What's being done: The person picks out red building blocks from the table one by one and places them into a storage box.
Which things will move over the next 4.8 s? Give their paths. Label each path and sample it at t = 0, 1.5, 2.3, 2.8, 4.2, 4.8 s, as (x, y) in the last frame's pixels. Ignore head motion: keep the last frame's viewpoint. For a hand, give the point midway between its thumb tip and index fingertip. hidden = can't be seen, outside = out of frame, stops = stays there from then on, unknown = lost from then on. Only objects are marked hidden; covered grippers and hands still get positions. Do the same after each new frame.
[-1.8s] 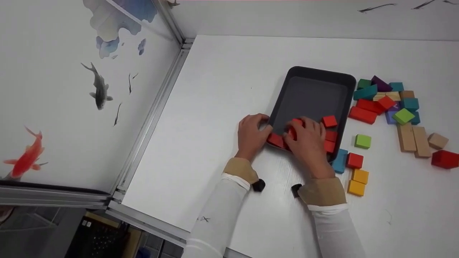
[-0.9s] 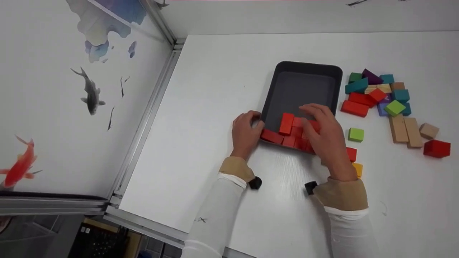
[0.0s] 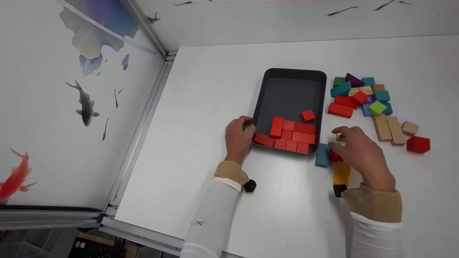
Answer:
small red square block: (335, 154) (308, 127) (264, 126) (266, 129) stops
right hand: (331, 142) (308, 129) (268, 125) (268, 129) (266, 134) (276, 133)

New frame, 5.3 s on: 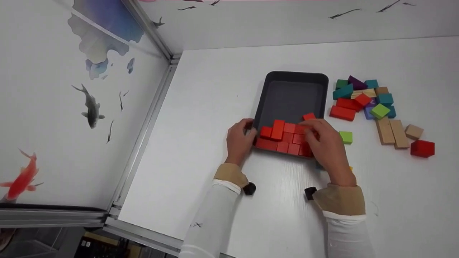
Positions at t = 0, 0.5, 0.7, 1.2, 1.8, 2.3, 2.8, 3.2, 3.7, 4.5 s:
thick red rectangular block: (422, 148) (422, 148) (422, 148) (420, 148) (418, 147) (416, 145) (394, 132) (358, 124) (308, 121) (273, 119)
right hand: (305, 128) (341, 122) (353, 121) (411, 129) (414, 139) (414, 139) (397, 125) (361, 117) (308, 122) (274, 119)

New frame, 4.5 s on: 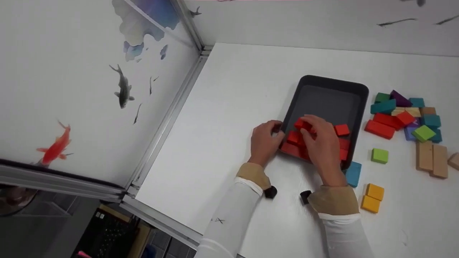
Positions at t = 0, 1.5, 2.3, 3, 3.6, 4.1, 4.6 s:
thick red rectangular block: (303, 125) (292, 136) stops
long red rectangular block: (379, 129) (379, 129) (379, 129) (374, 129) (367, 135) (373, 133) (347, 130)
right hand: (304, 125) (295, 130) (343, 130) (375, 132) (365, 136) (370, 134) unknown

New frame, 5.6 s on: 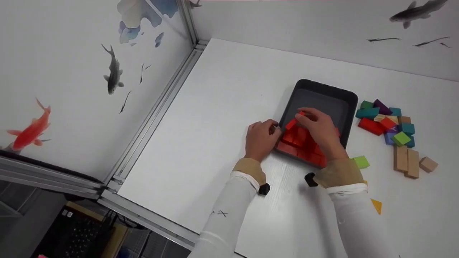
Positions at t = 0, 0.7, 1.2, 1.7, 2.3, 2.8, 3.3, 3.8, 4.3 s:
long red rectangular block: (293, 122) (286, 126) (283, 129) stops
right hand: (301, 114) (290, 118) (287, 122) (287, 124) (290, 126) (331, 109) (369, 129) (365, 134) (368, 126)

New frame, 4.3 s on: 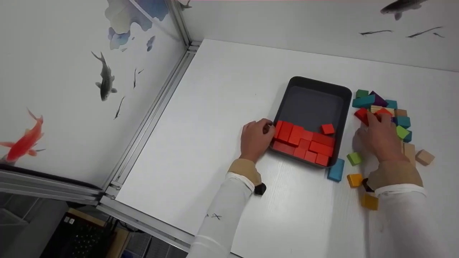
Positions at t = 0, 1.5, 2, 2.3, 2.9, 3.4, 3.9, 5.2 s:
long red rectangular block: (363, 116) hidden hidden (355, 118) (319, 112) (304, 117) (300, 123) (289, 120)

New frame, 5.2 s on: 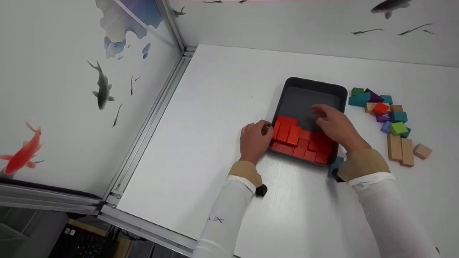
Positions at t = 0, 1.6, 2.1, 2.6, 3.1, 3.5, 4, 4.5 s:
small red square block: (381, 109) (376, 112) (368, 119) (360, 125) (337, 116) (324, 118) (319, 124) (315, 127)
right hand: (317, 115) (376, 114) unknown

